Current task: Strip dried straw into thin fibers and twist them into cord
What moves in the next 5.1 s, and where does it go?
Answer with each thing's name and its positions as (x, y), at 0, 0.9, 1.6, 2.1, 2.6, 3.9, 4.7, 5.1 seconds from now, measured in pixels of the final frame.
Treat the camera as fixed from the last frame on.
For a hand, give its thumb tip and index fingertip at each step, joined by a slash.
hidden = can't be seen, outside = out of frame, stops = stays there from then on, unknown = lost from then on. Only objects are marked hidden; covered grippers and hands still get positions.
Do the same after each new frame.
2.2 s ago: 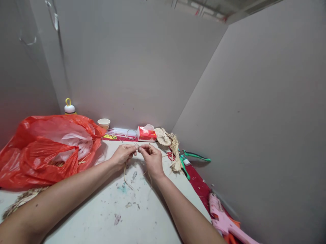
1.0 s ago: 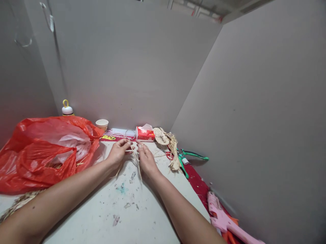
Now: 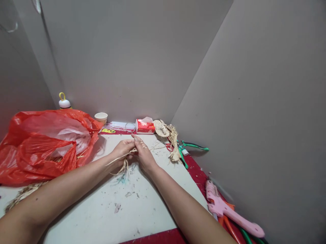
small bundle of straw strands: (126, 159) (125, 166) (132, 155) (130, 157) (123, 159) (129, 163) (123, 165) (122, 163)
thin straw fiber: (159, 148) (159, 148) hidden hidden (153, 149) (137, 162) (143, 147) (134, 145)
left hand: (143, 142)/(138, 146) (141, 156)/(143, 153) (144, 145)/(138, 152) (140, 144)/(139, 150) (130, 142)/(131, 145) (141, 149)/(142, 152) (134, 141)/(133, 146) (132, 140)/(131, 144)
right hand: (135, 139)/(131, 134) (137, 139)/(129, 141) (152, 133)/(144, 128) (139, 139)/(138, 138) (162, 144)/(159, 144) (149, 155)/(141, 155) (161, 144)/(158, 143) (148, 149)/(149, 151)

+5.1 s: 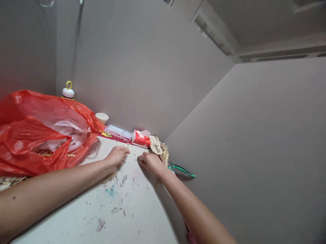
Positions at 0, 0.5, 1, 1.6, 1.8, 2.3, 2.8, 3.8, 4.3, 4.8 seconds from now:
small bundle of straw strands: (115, 171) (120, 173) (122, 170) (125, 170) (123, 170) (123, 174) (122, 173) (118, 175) (138, 161) (140, 161)
left hand: (131, 149)/(129, 153) (131, 159)/(131, 159) (131, 153)/(132, 155) (140, 149)/(137, 156) (142, 149)/(136, 156) (144, 154)/(139, 161) (144, 154)/(141, 162) (145, 160)/(139, 165) (137, 160)/(133, 164) (143, 159)/(137, 165)
right hand: (141, 161)/(142, 163) (140, 166)/(135, 163) unknown

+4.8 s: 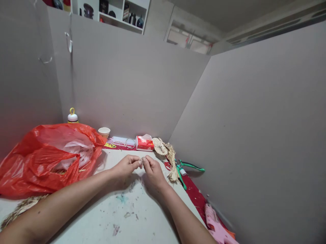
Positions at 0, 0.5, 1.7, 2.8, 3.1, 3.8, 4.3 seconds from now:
small bundle of straw strands: (141, 165) (135, 183) (139, 203) (140, 203) (139, 202) (141, 204) (136, 178)
left hand: (143, 162)/(140, 169) (142, 168)/(144, 169) outside outside outside outside (117, 167)/(116, 164)
right hand: (142, 158)/(143, 167) (140, 158)/(137, 155) (128, 171)/(130, 174) (126, 172)/(128, 175) (126, 172)/(127, 176) (126, 170)/(128, 174) (140, 155)/(134, 155)

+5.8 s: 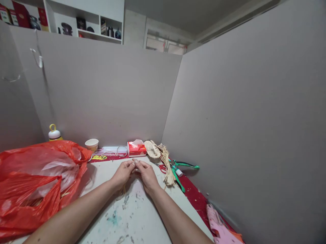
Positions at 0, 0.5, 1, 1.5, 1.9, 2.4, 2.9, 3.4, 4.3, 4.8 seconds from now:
small bundle of straw strands: (128, 182) (133, 178) (132, 179) (128, 180) (138, 171) (133, 174) (133, 172) (132, 177) (131, 179) (131, 183)
left hand: (139, 161)/(137, 168) (142, 166)/(141, 172) (141, 167)/(137, 174) (139, 165)/(138, 170) (137, 174)/(135, 178) (140, 166)/(139, 173) (137, 162)/(138, 166) (139, 165)/(137, 169) (138, 171)/(137, 160) (138, 170)/(138, 163)
right hand: (137, 160)/(134, 165) (141, 158)/(142, 164) (138, 160)/(142, 169) (142, 158)/(139, 160) (137, 161)/(143, 171) (137, 162)/(139, 168) (145, 157)/(139, 163) (138, 161)/(136, 159) (136, 164)/(133, 167) (136, 165)/(135, 166)

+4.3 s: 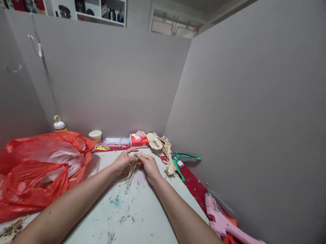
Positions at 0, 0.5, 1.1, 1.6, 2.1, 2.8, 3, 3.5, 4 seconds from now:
left hand: (139, 161)/(138, 150) (139, 160)/(139, 153) (139, 157)/(138, 157) stops

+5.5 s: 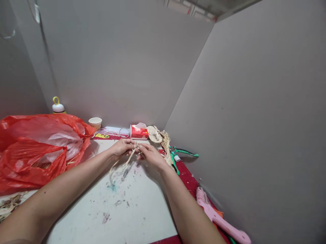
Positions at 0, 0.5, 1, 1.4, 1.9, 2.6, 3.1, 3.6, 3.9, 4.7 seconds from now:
right hand: (138, 145)/(135, 148) (139, 145)/(140, 148) (137, 148)/(138, 153) (138, 148)/(138, 151) (138, 150)/(140, 152) (136, 151)/(141, 154) (134, 152)/(140, 156) (134, 154)/(135, 156) (139, 151)/(140, 156) (140, 145)/(138, 143)

